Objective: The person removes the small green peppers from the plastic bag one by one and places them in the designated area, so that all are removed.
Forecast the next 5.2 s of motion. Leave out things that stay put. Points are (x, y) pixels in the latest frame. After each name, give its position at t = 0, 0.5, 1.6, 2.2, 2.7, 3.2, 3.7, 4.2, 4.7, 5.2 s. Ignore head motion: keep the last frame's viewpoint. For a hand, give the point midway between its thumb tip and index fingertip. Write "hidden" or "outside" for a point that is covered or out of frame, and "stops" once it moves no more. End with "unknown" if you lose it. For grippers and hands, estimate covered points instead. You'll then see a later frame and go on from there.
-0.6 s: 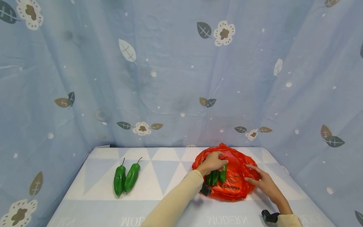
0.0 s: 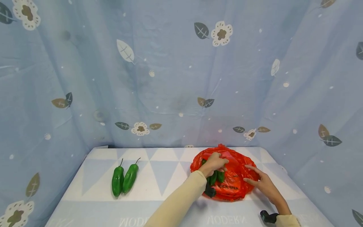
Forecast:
small green pepper: (221, 173) (222, 172) (226, 181) (227, 183) (230, 185) (230, 185) (225, 183) (218, 178) (204, 173) (193, 169)
left hand: (225, 159) (222, 168) (226, 175) (231, 174) (232, 175) (233, 173) (231, 170) (223, 164) (209, 159) (197, 155)

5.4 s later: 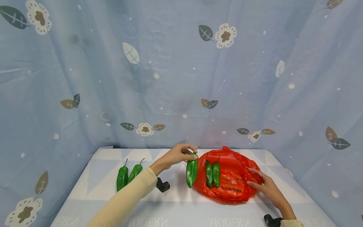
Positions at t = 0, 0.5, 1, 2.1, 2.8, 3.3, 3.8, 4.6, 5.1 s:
small green pepper: (192, 171) (179, 173) (167, 178) (147, 180) (144, 177) stops
left hand: (195, 156) (182, 158) (172, 163) (152, 166) (148, 163) (147, 164) (148, 163) (166, 161) (186, 162)

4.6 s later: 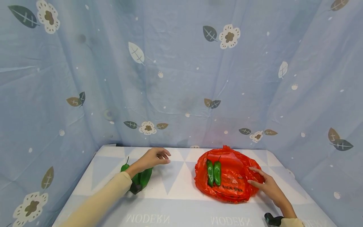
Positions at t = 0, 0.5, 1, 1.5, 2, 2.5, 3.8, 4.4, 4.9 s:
left hand: (169, 160) (188, 161) (207, 165) (217, 164) (219, 162) (219, 162) (222, 167) (224, 171) (227, 175)

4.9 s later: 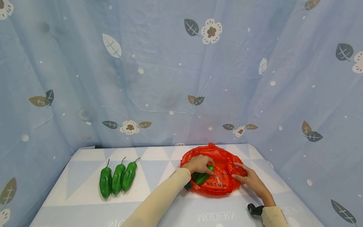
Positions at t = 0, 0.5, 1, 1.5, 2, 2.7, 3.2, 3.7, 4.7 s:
small green pepper: (204, 175) (204, 175) (205, 175) (206, 174) (205, 173) (198, 171) (187, 169) (176, 170) (160, 174)
left hand: (212, 171) (211, 167) (212, 166) (212, 163) (211, 162) (204, 158) (192, 157) (181, 156) (164, 159)

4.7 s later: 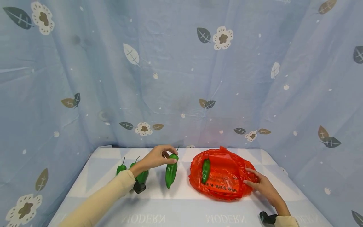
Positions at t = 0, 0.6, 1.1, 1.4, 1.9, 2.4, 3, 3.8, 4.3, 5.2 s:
small green pepper: (171, 171) (160, 174) (153, 174) (152, 173) stops
left hand: (176, 159) (164, 162) (157, 162) (157, 162) (156, 161) (156, 161) (167, 157) (198, 160) (206, 160) (205, 162)

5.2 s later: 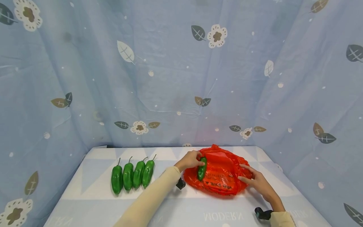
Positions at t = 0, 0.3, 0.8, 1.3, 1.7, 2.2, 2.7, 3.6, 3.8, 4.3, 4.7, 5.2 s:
small green pepper: (202, 169) (204, 170) (209, 172) (210, 173) (211, 173) (212, 175) (208, 174) (215, 174) (218, 175) (215, 174) (212, 173) (205, 171)
left hand: (202, 161) (204, 163) (207, 163) (211, 162) (214, 165) (214, 166) (215, 167) (219, 163) (222, 164) (221, 163) (217, 161) (210, 160)

